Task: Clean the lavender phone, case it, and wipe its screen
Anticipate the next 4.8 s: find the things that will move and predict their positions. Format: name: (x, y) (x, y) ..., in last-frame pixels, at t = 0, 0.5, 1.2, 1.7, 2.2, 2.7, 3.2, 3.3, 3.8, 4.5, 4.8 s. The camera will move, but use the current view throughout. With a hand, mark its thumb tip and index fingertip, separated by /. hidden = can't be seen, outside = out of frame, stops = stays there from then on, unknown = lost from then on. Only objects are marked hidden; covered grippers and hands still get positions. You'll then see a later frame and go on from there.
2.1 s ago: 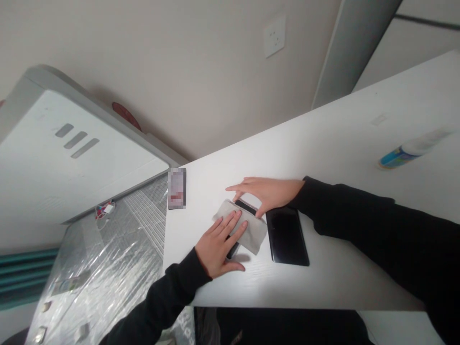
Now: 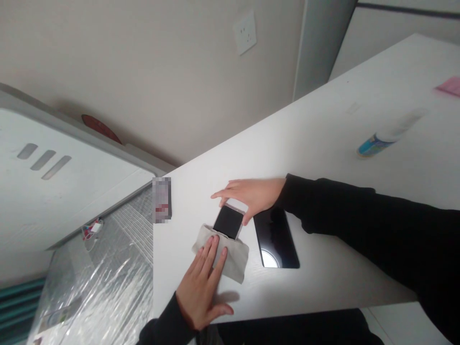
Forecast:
light grey cleaning cloth: (221, 252) (226, 236) (230, 218) (226, 245) (216, 241) (231, 216) (219, 258) (221, 253) (229, 227) (232, 219) (219, 251)
left hand: (236, 322)/(226, 249) (237, 301)/(230, 236) (241, 271)/(236, 214) (237, 314)/(231, 242) (229, 304)/(218, 241) (245, 273)/(238, 214) (230, 331)/(222, 256) (232, 324)/(225, 252) (235, 278)/(233, 225) (240, 260)/(237, 214) (226, 303)/(222, 248)
right hand: (242, 225)/(209, 202) (242, 219)/(209, 200) (243, 213)/(209, 196) (242, 221)/(210, 197) (241, 222)/(208, 197) (245, 209)/(211, 197) (242, 227)/(211, 198) (242, 225)/(210, 199) (242, 215)/(210, 200) (241, 209)/(210, 198) (241, 224)/(210, 200)

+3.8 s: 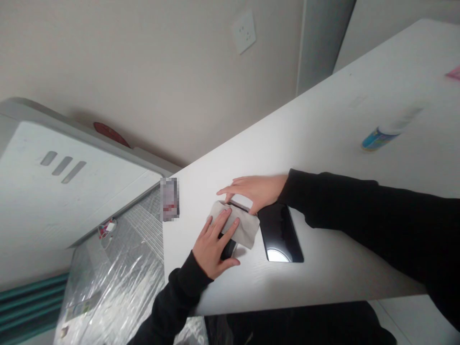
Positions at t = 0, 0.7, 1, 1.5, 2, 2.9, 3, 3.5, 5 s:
light grey cleaning cloth: (234, 223) (237, 215) (226, 246) (234, 215) (224, 250) (224, 240) (231, 229) (222, 242) (232, 224)
left hand: (242, 271)/(238, 221) (246, 254)/(241, 211) (234, 294)/(228, 243) (245, 253)/(237, 210) (236, 305)/(228, 250) (228, 285)/(226, 238) (235, 270)/(234, 225) (226, 288)/(224, 239) (239, 266)/(234, 221)
right hand: (247, 211)/(215, 198) (245, 205)/(215, 196) (246, 220)/(215, 198) (241, 213)/(215, 196) (244, 223)/(224, 208) (246, 219)/(229, 204) (246, 216)/(229, 205) (245, 221)/(227, 204) (246, 215)/(225, 204)

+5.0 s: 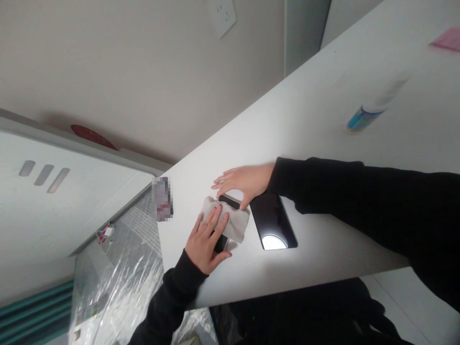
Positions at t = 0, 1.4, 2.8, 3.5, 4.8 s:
light grey cleaning cloth: (225, 218) (231, 208) (227, 221) (222, 231) (215, 245)
left hand: (234, 259)/(227, 216) (242, 242)/(238, 201) (237, 257)/(231, 216) (231, 270)/(226, 227) (226, 284)/(219, 240)
right hand: (239, 209)/(217, 199) (239, 199)/(215, 197) (240, 209)/(217, 199) (239, 212)/(217, 199) (238, 214)/(218, 199)

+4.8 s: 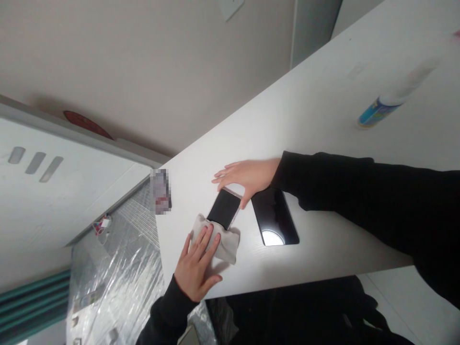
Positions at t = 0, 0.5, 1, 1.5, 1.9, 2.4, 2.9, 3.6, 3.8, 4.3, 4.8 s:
light grey cleaning cloth: (215, 239) (228, 203) (228, 220) (215, 238) (232, 201) (219, 232) (224, 223) (228, 201) (218, 222) (232, 204) (219, 236)
left hand: (224, 277)/(218, 233) (236, 236)/(234, 198) (237, 259)/(233, 214) (225, 280)/(218, 234) (240, 237)/(238, 195) (230, 278)/(224, 230) (234, 270)/(227, 220) (239, 238)/(238, 196) (227, 263)/(224, 218) (244, 244)/(240, 198) (231, 284)/(224, 232)
right hand: (239, 208)/(218, 193) (241, 197)/(214, 190) (241, 206)/(218, 192) (240, 210)/(218, 193) (242, 195)/(215, 188) (240, 210)/(218, 193) (240, 209)/(218, 193) (242, 206)/(216, 191) (241, 210)/(218, 193) (242, 204)/(216, 191) (241, 210)/(218, 194)

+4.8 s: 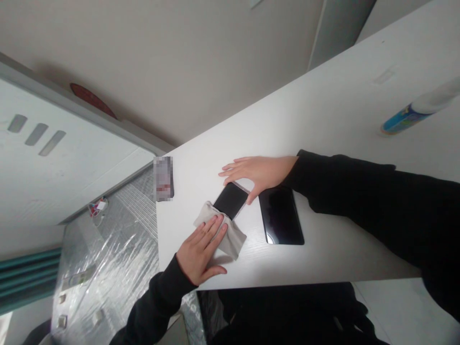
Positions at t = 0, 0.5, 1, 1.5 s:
light grey cleaning cloth: (221, 230) (223, 213) (237, 200) (204, 280)
left hand: (229, 278)/(226, 227) (231, 256)/(226, 209) (246, 233)/(244, 196) (198, 288)/(205, 272)

